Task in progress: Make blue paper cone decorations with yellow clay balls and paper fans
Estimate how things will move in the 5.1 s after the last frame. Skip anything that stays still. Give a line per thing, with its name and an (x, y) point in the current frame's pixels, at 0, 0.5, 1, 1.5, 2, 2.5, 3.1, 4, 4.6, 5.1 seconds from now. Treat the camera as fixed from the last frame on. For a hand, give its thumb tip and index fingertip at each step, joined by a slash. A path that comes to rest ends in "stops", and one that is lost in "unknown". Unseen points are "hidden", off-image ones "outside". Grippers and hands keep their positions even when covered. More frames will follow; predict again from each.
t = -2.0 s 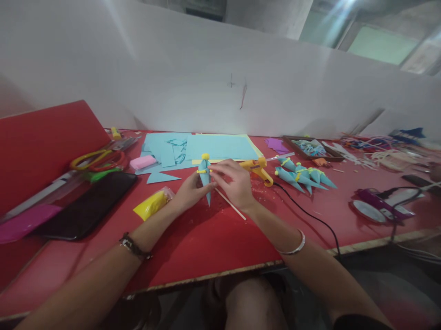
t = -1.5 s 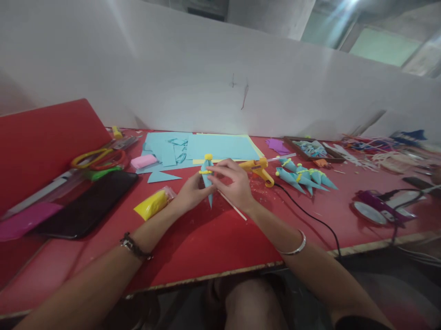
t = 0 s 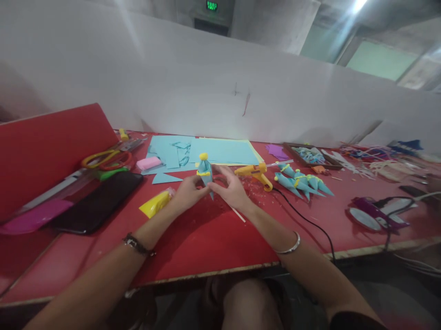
blue paper cone with yellow clay balls: (205, 173) (206, 184) (207, 195) (200, 201) (200, 201) (200, 201) (200, 201) (198, 184) (202, 180) (205, 182)
bag of yellow clay: (156, 204) (156, 204) (167, 200) (177, 197) (186, 206) (189, 205) (175, 203) (156, 200) stops
left hand: (212, 185)/(211, 187) (206, 207)/(206, 205) unknown
right hand: (208, 184)/(208, 169) (203, 193)/(202, 188) (203, 193)/(209, 203) (202, 190)/(203, 195) (186, 209)/(185, 200) (193, 200)/(193, 201) (213, 176)/(214, 175) (213, 175)/(216, 179) (216, 174)/(213, 173) (212, 178)/(209, 176)

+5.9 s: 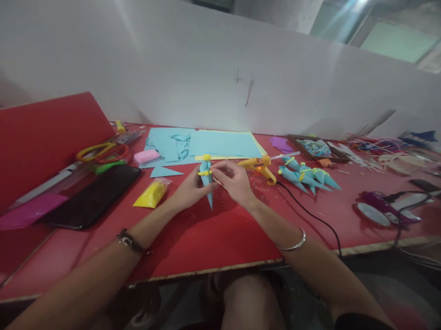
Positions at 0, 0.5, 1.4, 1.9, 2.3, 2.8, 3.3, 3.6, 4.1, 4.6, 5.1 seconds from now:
blue paper cone with yellow clay balls: (207, 178) (207, 178) (203, 176) (206, 190) (205, 191) (196, 202) (192, 204) stops
bag of yellow clay: (152, 194) (152, 194) (152, 194) (152, 194) (152, 194) (152, 194) (162, 191) (192, 172) (202, 177) (207, 178) (168, 169)
left hand: (218, 183)/(215, 171) (219, 184)/(216, 171) (212, 182)/(209, 172) (212, 191)/(210, 183) (213, 193)/(210, 184) (200, 202)/(193, 179) (173, 190)/(159, 194) (197, 174)/(192, 167) (208, 177)/(212, 163) (208, 178)/(216, 164) (173, 170)/(171, 161)
right hand: (212, 170)/(211, 171) (210, 171)/(212, 171) (222, 163)/(215, 167) (202, 181)/(207, 169) (204, 182)/(206, 169) (214, 170)/(211, 172) (211, 175)/(209, 177) (208, 178)/(203, 174) (207, 177)/(204, 176) (209, 177)/(207, 177) (218, 167)/(212, 168)

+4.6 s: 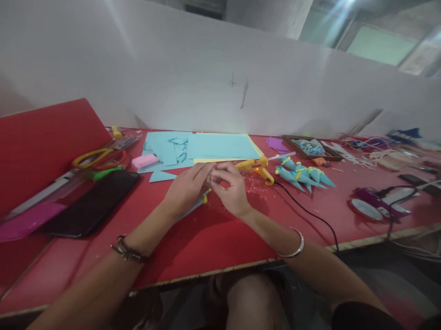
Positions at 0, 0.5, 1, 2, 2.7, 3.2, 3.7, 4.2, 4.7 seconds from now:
blue paper cone with yellow clay balls: (195, 205) (195, 205) (198, 196) (203, 177) (206, 177) (206, 178) stops
bag of yellow clay: (208, 181) (167, 174) (156, 184) stops
left hand: (208, 180)/(215, 167) (173, 174)/(170, 165) unknown
right hand: (209, 180)/(207, 180) (218, 169)/(211, 171) (214, 174)/(207, 169) (216, 167)/(213, 172) (219, 167)/(213, 165) (218, 168)/(214, 164) (213, 173)/(208, 170) (213, 172)/(211, 171) (212, 174)/(213, 174)

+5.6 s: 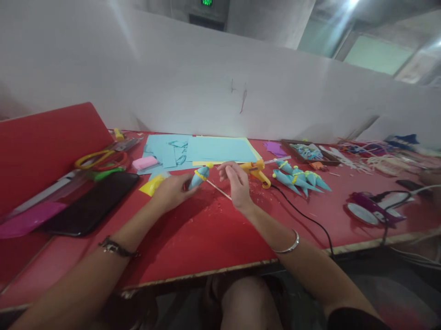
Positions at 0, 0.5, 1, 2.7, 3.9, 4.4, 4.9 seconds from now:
blue paper cone with yellow clay balls: (198, 179) (190, 190) stops
bag of yellow clay: (153, 185) (162, 184) (161, 181) (187, 181) (150, 212) (161, 215) (159, 209)
left hand: (200, 187)/(190, 191) (182, 195)/(170, 190) (173, 183)/(163, 184) unknown
right hand: (225, 166)/(218, 172) (221, 172)/(216, 182) (217, 178)/(213, 188) (205, 181)/(201, 182) (163, 214)/(160, 213) (173, 218)/(167, 222) (188, 202)/(181, 200)

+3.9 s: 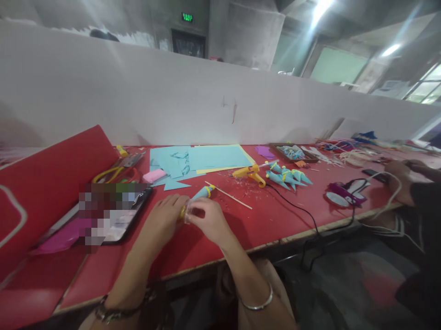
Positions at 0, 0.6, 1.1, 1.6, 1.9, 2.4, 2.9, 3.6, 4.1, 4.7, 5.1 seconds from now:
blue paper cone with yellow clay balls: (201, 194) (201, 194) (201, 194) (201, 194) (201, 194) (203, 194) (206, 195) (203, 192) (209, 186) (207, 205) (199, 204)
bag of yellow clay: (184, 212) (190, 214) (185, 211) (175, 206) (170, 208) (161, 212) stops
left hand: (184, 214)/(190, 207) (186, 216)/(191, 216) (185, 213)/(185, 214) (178, 209)/(171, 203) (175, 211)/(169, 193) (192, 211)/(194, 198) (198, 210)/(197, 213) (195, 207)/(190, 212) (197, 203)/(195, 220) (205, 217)/(205, 216) (206, 215)/(209, 210)
right hand: (187, 215)/(184, 214) (193, 218)/(190, 222) (208, 202)/(201, 202) (203, 207)/(204, 208) (207, 204)/(202, 203) (201, 209)/(204, 210) (205, 206)/(203, 213) (209, 202)/(203, 202) (214, 195)/(215, 189) (201, 207)/(201, 196) (199, 209)/(200, 197)

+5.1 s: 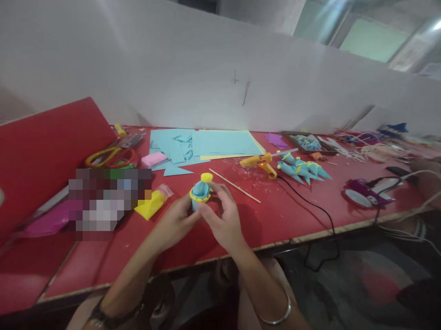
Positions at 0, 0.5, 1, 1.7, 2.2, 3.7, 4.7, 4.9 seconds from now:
bag of yellow clay: (153, 203) (153, 203) (153, 203) (153, 203) (153, 203) (153, 203) (169, 193) (185, 195)
left hand: (207, 207)/(210, 202) (206, 202)/(204, 207) (204, 202)/(203, 199) (212, 203)/(208, 207) (216, 201)/(208, 211) (214, 211)/(205, 221) (177, 197)/(172, 197) (190, 199)/(194, 184)
right hand: (199, 201)/(201, 187) (216, 190)/(217, 193) (215, 192)/(211, 186) (220, 189)/(216, 187) (217, 193)/(213, 189) (213, 194)/(211, 194) (227, 185)/(220, 188) (212, 194)/(206, 190)

